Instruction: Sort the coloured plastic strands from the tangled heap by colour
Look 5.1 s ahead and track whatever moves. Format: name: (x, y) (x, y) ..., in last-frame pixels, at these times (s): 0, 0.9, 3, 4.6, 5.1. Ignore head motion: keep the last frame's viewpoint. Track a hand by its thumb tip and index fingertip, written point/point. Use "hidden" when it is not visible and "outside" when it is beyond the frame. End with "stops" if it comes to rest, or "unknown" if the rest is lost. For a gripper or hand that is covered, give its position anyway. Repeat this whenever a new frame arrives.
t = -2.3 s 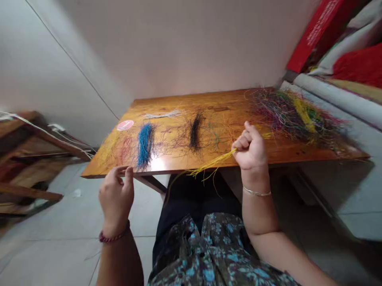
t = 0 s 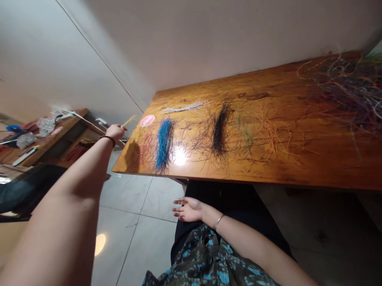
bunch of yellow plastic strands: (120, 124) (136, 135) (126, 144) hidden hidden

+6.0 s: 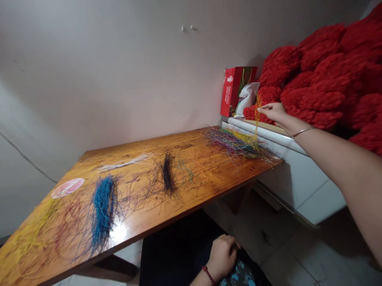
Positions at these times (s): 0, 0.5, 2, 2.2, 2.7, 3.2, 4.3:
bunch of yellow plastic strands: (256, 129) (253, 137) (252, 160) (252, 164) (253, 164) (248, 161) (248, 161)
right hand: (257, 110)/(260, 110) (254, 120)/(257, 120) (265, 182)/(261, 180) (261, 189)/(256, 186) (260, 190)/(257, 185) (266, 168)/(267, 166) (245, 176)/(244, 172)

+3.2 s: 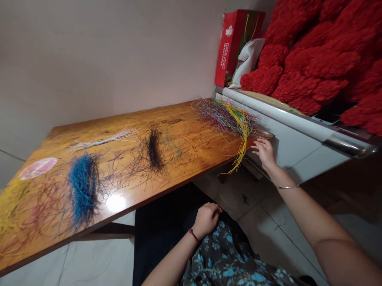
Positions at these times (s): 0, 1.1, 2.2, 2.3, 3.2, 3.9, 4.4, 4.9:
bunch of yellow plastic strands: (244, 139) (244, 139) (244, 139) (244, 139) (244, 139) (252, 144) (261, 146) (275, 148)
right hand: (257, 144)/(258, 141) (235, 152)/(234, 148) (180, 138)/(185, 141) (173, 138)/(179, 141) (255, 130)/(255, 131) (252, 134)/(250, 138) unknown

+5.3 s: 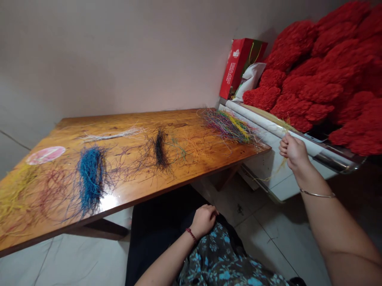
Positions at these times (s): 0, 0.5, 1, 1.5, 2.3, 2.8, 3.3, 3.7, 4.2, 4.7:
bunch of yellow plastic strands: (286, 145) (290, 141) (288, 140) (285, 140) hidden (236, 143) (198, 172) (178, 195) (66, 258) (64, 261)
green plastic strand: hidden hidden hidden hidden hidden (229, 179) (199, 198) (175, 213) (87, 279) (89, 272)
left hand: (213, 215)/(218, 217) (212, 215)/(218, 217) (212, 215)/(218, 217) (213, 215)/(218, 217) (209, 200)/(213, 197) (206, 163)/(206, 141) (201, 172)/(205, 174) (152, 183)/(160, 194) (36, 242)/(52, 257) (26, 247)/(59, 247)
right hand: (283, 132)/(288, 144) (287, 129)/(295, 142) (287, 130)/(294, 143) (285, 131)/(292, 144) (270, 131)/(279, 147) (234, 151)/(241, 164) (197, 179)/(197, 190) (204, 180)/(200, 193) (236, 164)/(234, 171) (227, 177)/(225, 184)

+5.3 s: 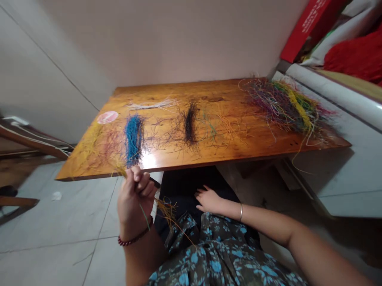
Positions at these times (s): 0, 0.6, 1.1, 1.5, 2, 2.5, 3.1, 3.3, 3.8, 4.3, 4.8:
bunch of yellow plastic strands: (143, 188) (173, 192) (176, 192) (171, 190) (109, 207) (97, 217) (149, 205) (167, 200) (173, 180) (165, 178) (176, 175)
blue plastic strand: hidden hidden (186, 170) (188, 175) (159, 123) (132, 131) hidden hidden hidden hidden hidden
green plastic strand: (144, 214) (174, 218) (177, 225) (161, 231) (139, 239) (116, 247) hidden hidden hidden hidden hidden
left hand: (131, 168)/(136, 182) (173, 167)/(175, 181) (182, 173)/(183, 186) (181, 174)/(182, 187) (103, 189)/(113, 201) (87, 199)/(103, 211) (152, 185)/(157, 199) (173, 182)/(176, 196) (172, 159)/(176, 171) (158, 161)/(164, 172) (158, 166)/(162, 158)
right hand: (198, 206)/(195, 199) (194, 164)/(189, 159) (190, 162)/(186, 166) (191, 162)/(191, 167) (158, 113)/(163, 120) (132, 128)/(136, 129) (153, 168)/(156, 166) (173, 172)/(172, 169) (178, 169)/(168, 164) (165, 187)/(169, 195) (172, 173)/(181, 182)

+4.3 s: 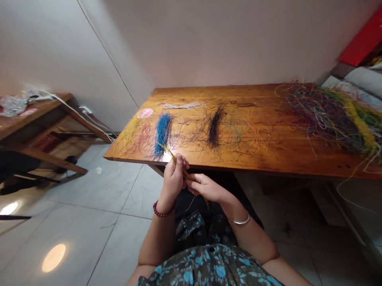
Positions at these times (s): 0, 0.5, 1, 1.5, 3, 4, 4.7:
bunch of yellow plastic strands: (185, 173) (196, 173) (197, 169) (196, 169) (196, 169) (200, 167) (227, 162)
left hand: (182, 156)/(185, 168) (181, 161)/(185, 154) (191, 169)/(192, 168) (192, 168)/(193, 173) (192, 171)/(191, 175) (159, 164)/(159, 167) (140, 143)/(139, 140)
right hand: (184, 181)/(186, 190) (193, 170)/(199, 181) (195, 167)/(197, 178) (195, 169)/(194, 180) (195, 171)/(195, 181) (200, 167)/(199, 178) (227, 162)/(225, 173)

